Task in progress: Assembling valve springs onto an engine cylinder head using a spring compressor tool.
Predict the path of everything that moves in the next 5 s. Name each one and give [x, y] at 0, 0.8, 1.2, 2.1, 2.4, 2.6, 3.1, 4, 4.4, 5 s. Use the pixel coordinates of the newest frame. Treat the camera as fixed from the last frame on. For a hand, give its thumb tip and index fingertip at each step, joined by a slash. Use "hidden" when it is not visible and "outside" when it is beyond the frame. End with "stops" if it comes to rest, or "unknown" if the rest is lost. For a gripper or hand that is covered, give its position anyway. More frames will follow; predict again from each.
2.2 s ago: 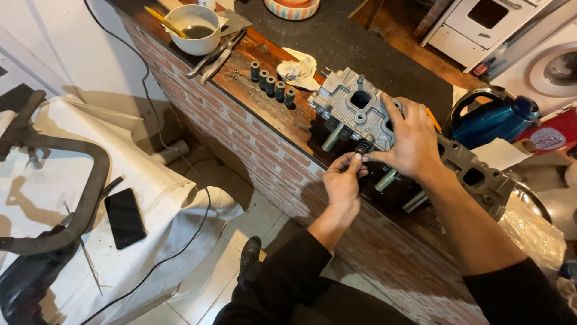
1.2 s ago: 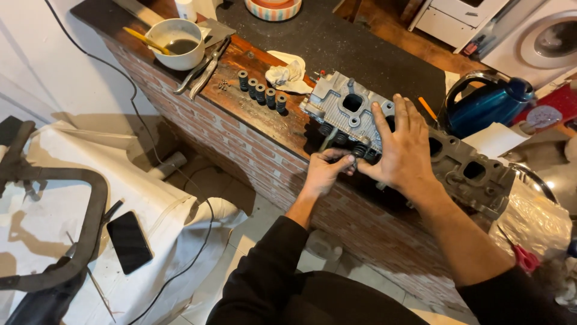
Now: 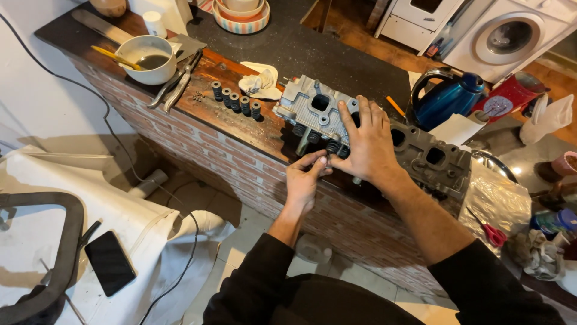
left hand: [324, 158]/[323, 151] [325, 160]/[325, 155] [322, 162]/[324, 157] [337, 174]/[339, 166] [340, 175]/[341, 168] [344, 180]/[347, 176] [334, 323]/[374, 312] [332, 296]/[340, 291] [313, 288]/[322, 286] [313, 287]/[321, 285]
right hand: [336, 157]/[341, 101] [337, 158]/[342, 101] [337, 159]/[343, 101] [339, 156]/[346, 104] [351, 149]/[345, 104] [345, 152]/[345, 104] [339, 158]/[348, 105] [337, 158]/[349, 106] [340, 160]/[349, 106] [342, 161]/[350, 107]

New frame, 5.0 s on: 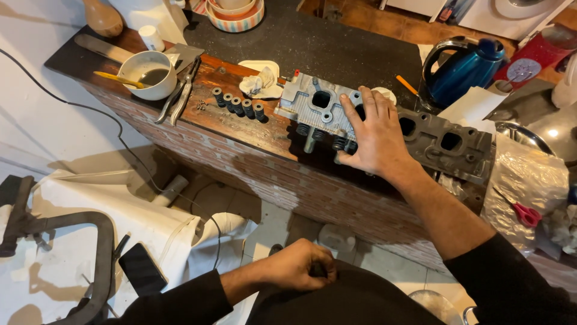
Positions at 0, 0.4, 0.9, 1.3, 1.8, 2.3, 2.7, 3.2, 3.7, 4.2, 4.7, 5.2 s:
aluminium engine cylinder head: [382, 129] [382, 129] [382, 129] [382, 129] [382, 129] [382, 129] [382, 129] [377, 122] stops
left hand: [322, 283]/[330, 282] [337, 229]/[335, 221] [332, 152]/[332, 148] [335, 148]/[333, 147] [335, 148]/[332, 147] [334, 145]/[330, 145] [334, 145]/[329, 141] [333, 143]/[329, 140] [335, 145]/[331, 142] [339, 145]/[333, 142] [338, 145]/[332, 139] [341, 146]/[337, 143]
right hand: [343, 152]/[345, 95] [344, 150]/[343, 94] [343, 151]/[341, 94] [342, 150]/[340, 93] [341, 149]/[340, 92] [343, 148]/[341, 91] [343, 148]/[339, 89] [334, 112]/[348, 84] [331, 112]/[349, 86] [341, 146]/[343, 77] [341, 143]/[347, 80] [346, 144]/[347, 83]

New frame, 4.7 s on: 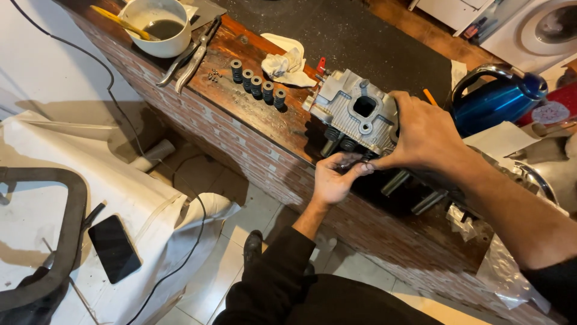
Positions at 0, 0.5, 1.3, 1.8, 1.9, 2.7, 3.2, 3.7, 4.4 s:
C-shaped valve spring compressor: [77, 193] [77, 193] [77, 193] [77, 193] [77, 193] [77, 193] [77, 193] [86, 216] [4, 227]
aluminium engine cylinder head: [419, 146] [416, 147] [413, 149] [413, 150] [413, 149] [397, 140] stops
left hand: [367, 165]/[360, 157] [369, 167]/[365, 162] [370, 166]/[365, 168] [365, 168]/[363, 167] [365, 168]/[363, 167] [234, 162]/[243, 167] [191, 212]/[186, 215] [113, 219]/[93, 226] [37, 227]/[29, 220]
right hand: [372, 165]/[393, 97] [375, 166]/[391, 99] [373, 166]/[389, 100] [378, 169]/[389, 98] [379, 169]/[390, 99] outside outside [294, 256]/[293, 243] [238, 262]/[241, 252]

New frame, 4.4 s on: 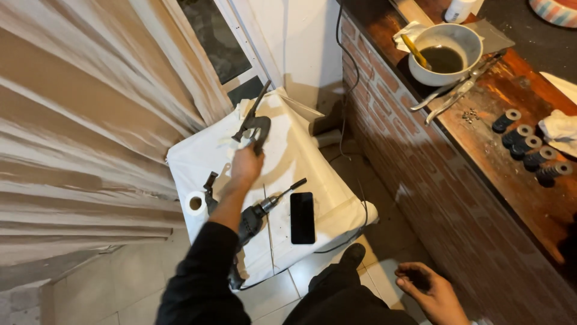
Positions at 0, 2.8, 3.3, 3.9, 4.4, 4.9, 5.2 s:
C-shaped valve spring compressor: [252, 149] hidden outside hidden hidden hidden hidden
right hand: [400, 281]/[401, 271] outside outside outside outside outside outside

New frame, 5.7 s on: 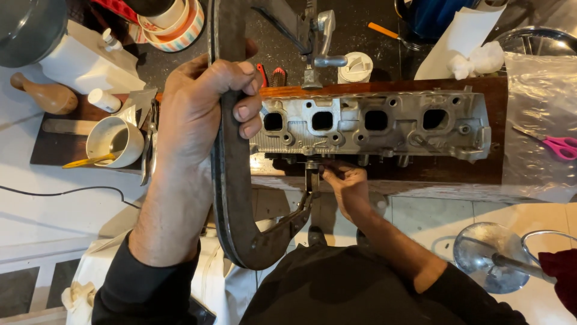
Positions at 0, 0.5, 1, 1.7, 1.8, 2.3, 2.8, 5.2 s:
C-shaped valve spring compressor: [232, 140] [237, 139] [244, 139] [253, 148] [254, 148] [272, 121] [265, 83] [273, 130]
left hand: [239, 71]/[249, 52] [246, 67]/[255, 47] [257, 72]/[265, 54] [269, 77]/[277, 60] [269, 75]/[276, 66] [294, 76]/[301, 64] [296, 74]/[297, 51] [295, 64]/[300, 57]
right hand: [324, 175]/[325, 169] [326, 178]/[324, 173] [351, 170]/[357, 156] [347, 73]/[354, 65] [349, 61]/[350, 50] [355, 18]/[360, 23] [351, 3]/outside unknown

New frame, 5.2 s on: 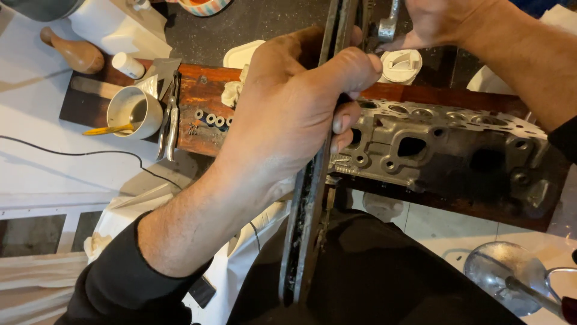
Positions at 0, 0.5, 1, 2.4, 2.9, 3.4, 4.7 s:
C-shaped valve spring compressor: [320, 149] [315, 130] [307, 105] [323, 122] [322, 122] [320, 123] [311, 115]
left hand: [363, 67]/[364, 52] [353, 47]/[354, 37] [337, 33]/[346, 22] [320, 44]/[337, 28] [324, 42]/[341, 30] [324, 43]/[334, 30] [334, 60]/outside

